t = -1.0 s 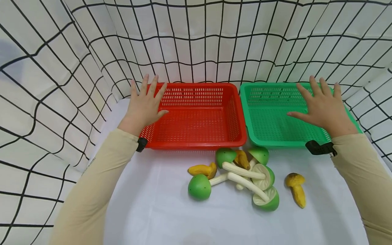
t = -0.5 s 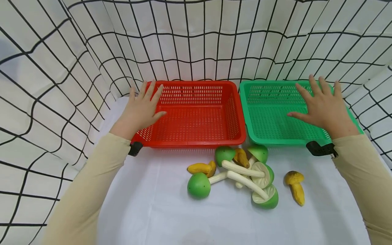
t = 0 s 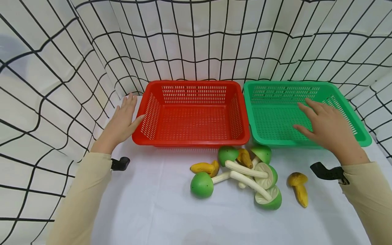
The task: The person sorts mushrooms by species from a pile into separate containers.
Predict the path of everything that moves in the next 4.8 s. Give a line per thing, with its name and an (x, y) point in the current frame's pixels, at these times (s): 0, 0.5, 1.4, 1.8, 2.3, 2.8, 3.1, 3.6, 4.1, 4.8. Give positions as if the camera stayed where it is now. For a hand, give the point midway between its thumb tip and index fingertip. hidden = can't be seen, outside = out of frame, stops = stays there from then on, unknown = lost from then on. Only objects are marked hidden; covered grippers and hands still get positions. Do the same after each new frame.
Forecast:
green-capped toy mushroom with white stem: (256, 174) (256, 174) (256, 174) (256, 172) (256, 171) (253, 164) (248, 160) (238, 146) (226, 135) (217, 125)
left hand: (134, 106) (139, 112) (135, 112) unknown
right hand: (288, 117) (275, 154) (257, 174) (258, 173) (259, 172) (257, 166) (252, 162) (241, 147) (230, 136) (219, 127)

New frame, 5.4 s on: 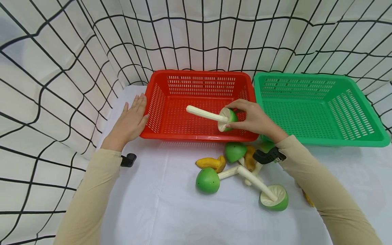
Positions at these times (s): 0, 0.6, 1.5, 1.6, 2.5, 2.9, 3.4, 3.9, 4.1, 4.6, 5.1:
right hand: (218, 118) (213, 121) (218, 118) (220, 118) (270, 154) (283, 176) (275, 191) (267, 193) (264, 195) (259, 196) (259, 195)

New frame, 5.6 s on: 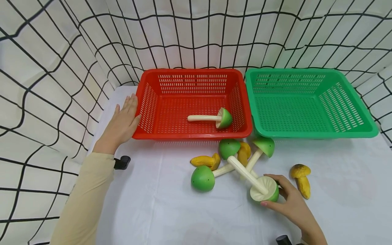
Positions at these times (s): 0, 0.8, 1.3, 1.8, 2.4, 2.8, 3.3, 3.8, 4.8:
green-capped toy mushroom with white stem: (258, 184) (251, 171) (241, 160) (232, 137) (213, 111) (207, 106) (195, 104) (189, 112) (191, 129)
right hand: (254, 187) (249, 172) (240, 162) (231, 140) (213, 113) (207, 107) (194, 105) (188, 112) (186, 125)

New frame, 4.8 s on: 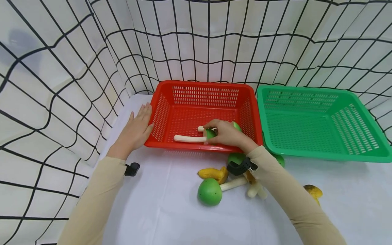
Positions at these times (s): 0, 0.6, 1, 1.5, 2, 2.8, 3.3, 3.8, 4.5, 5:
green-capped toy mushroom with white stem: (219, 189) (219, 189) (219, 189) (219, 189) (220, 188) (215, 191) (211, 195) (210, 197) (208, 195) (205, 195)
right hand: (197, 134) (208, 141) (220, 163) (223, 189) (223, 186) (224, 186) (222, 192) (221, 196) (217, 198) (213, 195)

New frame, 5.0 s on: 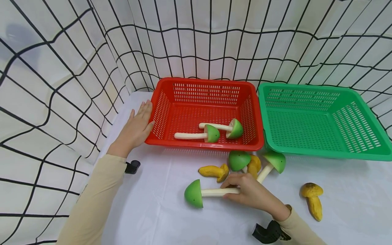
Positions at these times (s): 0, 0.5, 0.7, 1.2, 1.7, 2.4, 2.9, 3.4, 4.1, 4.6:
green-capped toy mushroom with white stem: (205, 193) (203, 186) (205, 184) (206, 173) (203, 161) (200, 149) (199, 146) (198, 141) (188, 127) (185, 118)
right hand: (214, 193) (213, 187) (215, 185) (217, 174) (213, 163) (212, 151) (208, 146) (204, 144) (198, 129) (195, 119)

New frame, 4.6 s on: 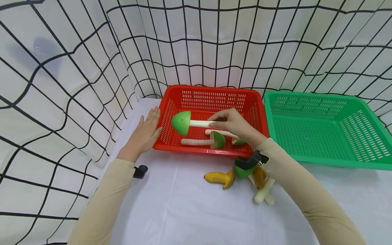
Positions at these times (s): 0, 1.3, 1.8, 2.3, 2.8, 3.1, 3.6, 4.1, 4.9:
right hand: (201, 124) (195, 125) (196, 128) (206, 123) (231, 131) (244, 146) (266, 166) (272, 179) (266, 182)

